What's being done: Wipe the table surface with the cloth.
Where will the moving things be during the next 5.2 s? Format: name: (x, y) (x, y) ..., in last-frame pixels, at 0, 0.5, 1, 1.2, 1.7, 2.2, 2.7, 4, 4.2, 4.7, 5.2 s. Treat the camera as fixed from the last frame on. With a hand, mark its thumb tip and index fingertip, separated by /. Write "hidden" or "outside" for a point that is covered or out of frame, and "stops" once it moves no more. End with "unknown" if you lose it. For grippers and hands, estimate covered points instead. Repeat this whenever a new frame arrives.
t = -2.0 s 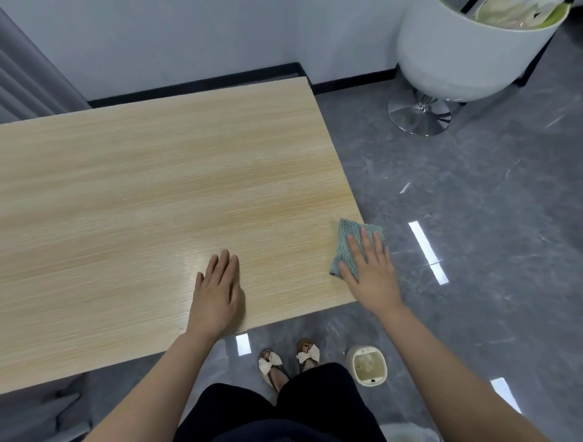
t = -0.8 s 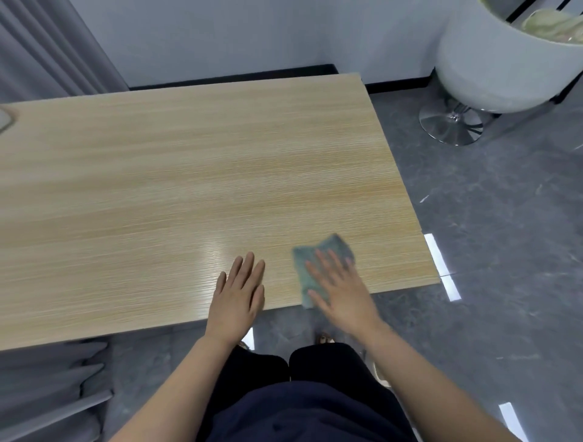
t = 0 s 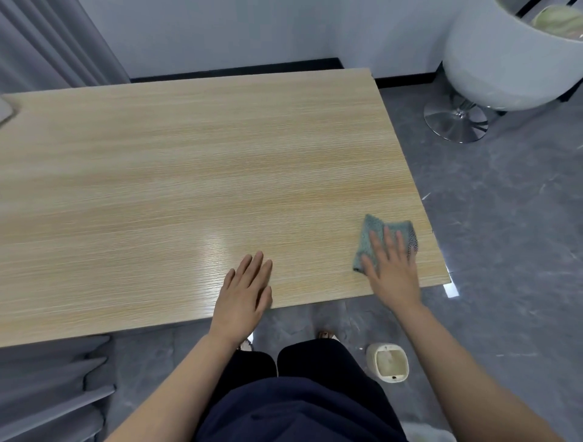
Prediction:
teal cleaning cloth: (385, 246) (300, 260) (295, 241) (326, 196) (299, 217) (299, 208) (338, 164) (325, 136) (293, 175) (304, 151) (322, 125)
left hand: (268, 285)/(268, 259) (255, 277)/(258, 257) (264, 232)/(262, 215) (265, 229)/(262, 212) (263, 232)/(262, 214) (263, 234)/(262, 215) (263, 233)/(263, 215) (259, 169)/(258, 157) (260, 170)/(259, 157) (261, 170)/(259, 155) (261, 166)/(260, 152)
right hand: (365, 256)/(374, 230) (288, 277)/(286, 249) (284, 260)/(279, 234) (314, 212)/(311, 188) (295, 236)/(284, 212) (287, 229)/(281, 204) (319, 175)/(325, 152) (306, 144)/(314, 128) (286, 191)/(280, 171) (288, 165)/(290, 144) (302, 134)/(311, 117)

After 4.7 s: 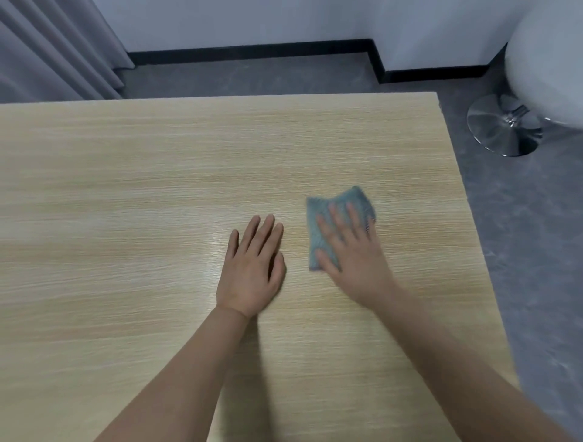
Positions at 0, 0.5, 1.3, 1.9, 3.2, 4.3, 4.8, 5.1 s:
teal cleaning cloth: (341, 228) (369, 186) (324, 199) (327, 201) (318, 165) (312, 130) (328, 121) (335, 118)
left hand: (279, 253)/(277, 224) (279, 247)/(279, 221) (283, 167)/(280, 142) (284, 168)/(282, 144) (269, 144)/(264, 117) stops
right hand: (318, 249)/(322, 212) (340, 199)/(352, 169) (304, 219)/(301, 185) (310, 221)/(306, 187) (303, 184)/(298, 148) (292, 143)/(296, 111) (305, 131)/(315, 102) (312, 129)/(326, 101)

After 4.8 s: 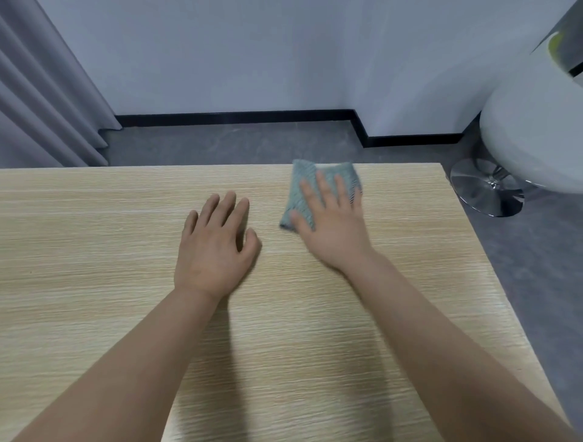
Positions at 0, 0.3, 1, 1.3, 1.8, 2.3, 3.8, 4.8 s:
teal cleaning cloth: (322, 196) (329, 193) (221, 208) (296, 171) (265, 180) (237, 226) (286, 231) (270, 299)
left hand: (250, 226)/(243, 194) (249, 225)/(242, 193) (176, 234)/(171, 198) (177, 233)/(171, 196) (177, 232)/(173, 195) (178, 233)/(173, 196) (177, 237)/(174, 203) (154, 345)/(162, 286)
right hand: (293, 208)/(305, 173) (302, 206)/(317, 172) (191, 224)/(199, 183) (270, 173)/(288, 150) (236, 192)/(249, 160) (212, 246)/(219, 201) (252, 244)/(274, 204) (235, 325)/(255, 261)

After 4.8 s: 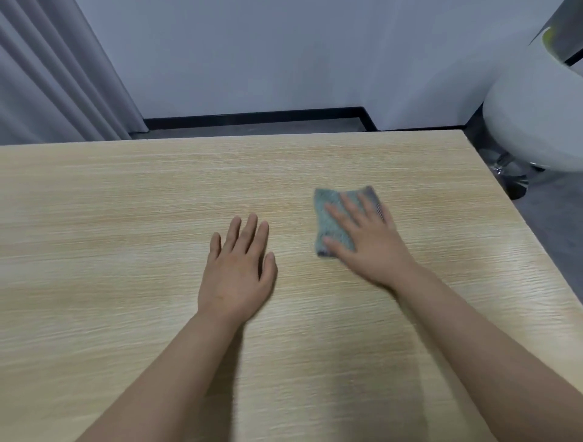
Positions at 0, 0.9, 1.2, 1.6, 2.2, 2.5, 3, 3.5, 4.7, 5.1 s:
teal cleaning cloth: (348, 221) (346, 243) (350, 245) (324, 310) (345, 341) (384, 314) (357, 431) outside outside outside
left hand: (270, 250)/(264, 215) (270, 249)/(264, 217) (271, 253)/(264, 218) (269, 249)/(262, 218) (264, 303)/(256, 269) (264, 367)/(254, 313) outside/(250, 368) outside/(247, 410) outside outside
right hand: (327, 236)/(329, 198) (318, 258)/(328, 218) (329, 260)/(331, 219) (298, 339)/(295, 284) (318, 369)/(318, 308) (357, 336)/(359, 283) outside/(324, 402) outside outside outside

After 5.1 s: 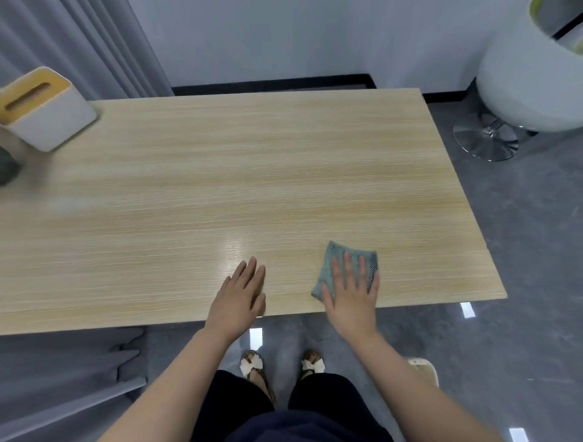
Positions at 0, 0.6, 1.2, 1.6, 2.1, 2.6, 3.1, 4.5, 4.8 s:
teal cleaning cloth: (346, 272) (307, 273) (311, 268) (287, 263) (235, 283) (269, 251) (306, 205) (243, 221) (308, 172)
left hand: (265, 289)/(262, 262) (216, 286)/(224, 257) (198, 291)/(212, 261) (192, 291)/(211, 260) (199, 291)/(207, 274) (211, 247)/(215, 228) (211, 247)/(214, 240) (208, 244)/(214, 234) (207, 235)/(214, 227)
right hand: (325, 283)/(338, 261) (284, 281)/(303, 256) (285, 275)/(307, 250) (267, 275)/(280, 245) (217, 302)/(223, 271) (245, 262)/(258, 235) (282, 215)/(295, 191) (232, 237)/(230, 217) (290, 181)/(300, 162)

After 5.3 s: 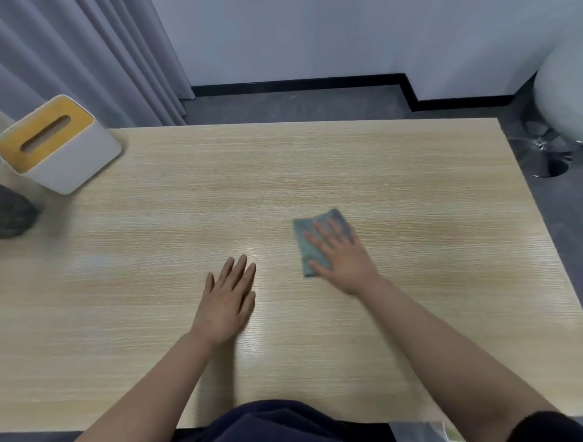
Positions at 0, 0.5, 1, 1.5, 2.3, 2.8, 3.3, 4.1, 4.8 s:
teal cleaning cloth: (323, 242) (296, 258) (286, 248) (332, 198) (306, 193) (297, 179) (291, 182) (334, 130) (329, 128)
left hand: (253, 291)/(252, 262) (252, 291)/(251, 263) (252, 290)/(251, 270) (263, 224)/(261, 203) (260, 221)/(259, 199) (260, 222)/(259, 200) (257, 204)/(258, 189) (264, 181)/(260, 162) (264, 180)/(260, 162)
right hand: (309, 260)/(308, 228) (289, 277)/(281, 246) (275, 268)/(269, 238) (310, 209)/(321, 183) (294, 208)/(293, 181) (285, 193)/(284, 169) (281, 198)/(276, 174) (315, 139)/(325, 120) (312, 130)/(325, 115)

